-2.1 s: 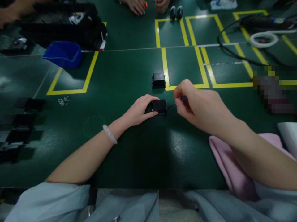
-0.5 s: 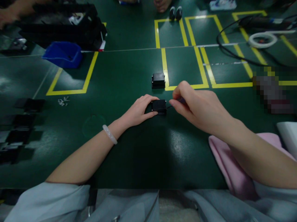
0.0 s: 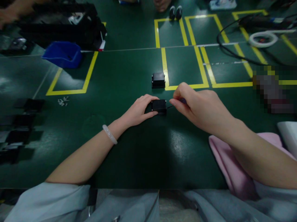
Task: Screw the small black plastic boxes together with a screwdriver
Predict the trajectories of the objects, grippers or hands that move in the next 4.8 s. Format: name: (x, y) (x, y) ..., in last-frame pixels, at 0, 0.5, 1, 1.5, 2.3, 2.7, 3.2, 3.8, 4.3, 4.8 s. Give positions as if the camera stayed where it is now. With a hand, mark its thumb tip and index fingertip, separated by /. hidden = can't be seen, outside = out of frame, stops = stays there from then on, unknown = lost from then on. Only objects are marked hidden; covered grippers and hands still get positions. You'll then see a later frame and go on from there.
right hand: (172, 100)/(174, 98) (175, 98)/(174, 95) (177, 98)/(173, 93) (178, 98)/(173, 92) (178, 99)/(173, 91) (178, 98)/(173, 91) (173, 100)/(175, 98) (177, 99)/(172, 93) (173, 101)/(173, 98) (174, 99)/(175, 97)

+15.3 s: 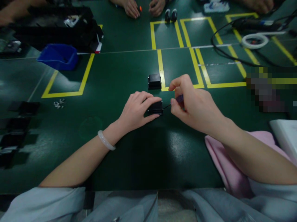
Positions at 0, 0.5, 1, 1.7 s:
small screwdriver with purple handle: (176, 102) (176, 101) (175, 100) (169, 99)
left hand: (158, 114)/(159, 100) (164, 110)/(162, 107) (164, 108)/(161, 106) (81, 103)/(77, 104)
right hand: (175, 101)/(169, 89) (175, 102)/(169, 91) (170, 100)/(168, 96) (168, 94)/(171, 95)

